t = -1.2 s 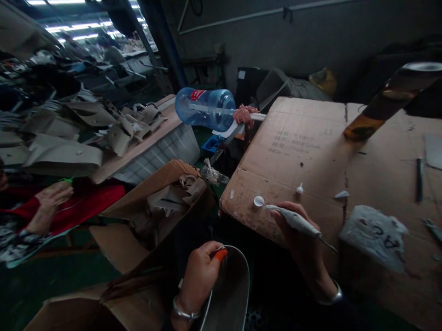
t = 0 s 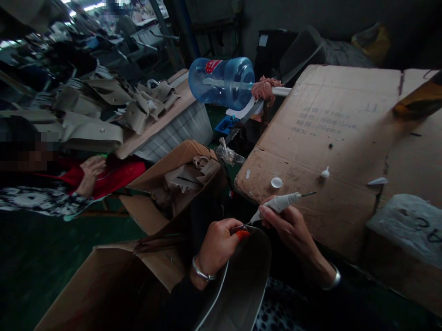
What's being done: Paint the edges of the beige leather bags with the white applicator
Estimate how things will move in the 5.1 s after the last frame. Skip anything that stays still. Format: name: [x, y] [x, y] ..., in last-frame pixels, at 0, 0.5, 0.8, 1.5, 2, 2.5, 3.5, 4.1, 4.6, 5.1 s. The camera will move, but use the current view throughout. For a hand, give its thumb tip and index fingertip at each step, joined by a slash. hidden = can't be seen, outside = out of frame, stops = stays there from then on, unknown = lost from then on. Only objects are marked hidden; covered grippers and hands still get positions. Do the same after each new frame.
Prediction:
beige leather bag: [238, 280] [239, 286] [241, 286] [239, 282] [237, 275] [234, 277] [234, 286] [230, 290] [192, 277] [198, 263]
white applicator: [278, 204] [270, 204] [261, 203] [288, 197] [318, 204] [321, 202] [269, 209] [246, 202] [230, 219] [222, 222]
left hand: [246, 232]/[248, 233] [247, 235]/[249, 237] [249, 237]/[248, 241] [245, 234]/[244, 237] [241, 231]/[242, 234] [242, 232]/[241, 234] [245, 241]/[245, 242] [240, 244]/[241, 243] [183, 227]/[185, 226] [187, 220]/[188, 222]
right hand: [261, 208]/[261, 214] [255, 210]/[262, 222] [249, 211]/[256, 219] [268, 199]/[268, 204] [292, 198]/[292, 193] [298, 198]/[297, 190] [254, 217]/[254, 223] [236, 209]/[239, 214] [224, 218]/[215, 210] [214, 223]/[208, 218]

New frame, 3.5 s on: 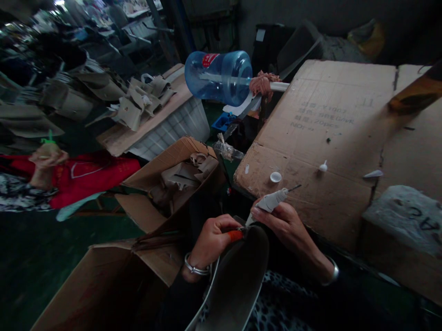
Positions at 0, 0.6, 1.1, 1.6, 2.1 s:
beige leather bag: [235, 279] [232, 283] [193, 272] [198, 258] [200, 258]
white applicator: [269, 202] [246, 195] [230, 214] [221, 217] [222, 218]
left hand: [245, 234]/[246, 236] [240, 238]/[241, 237] [182, 223]/[185, 222] [186, 216]/[188, 218] [189, 216]/[188, 214]
right hand: [255, 210]/[254, 217] [236, 203]/[239, 208] [223, 213]/[215, 205] [213, 218]/[208, 213] [212, 218]/[207, 214]

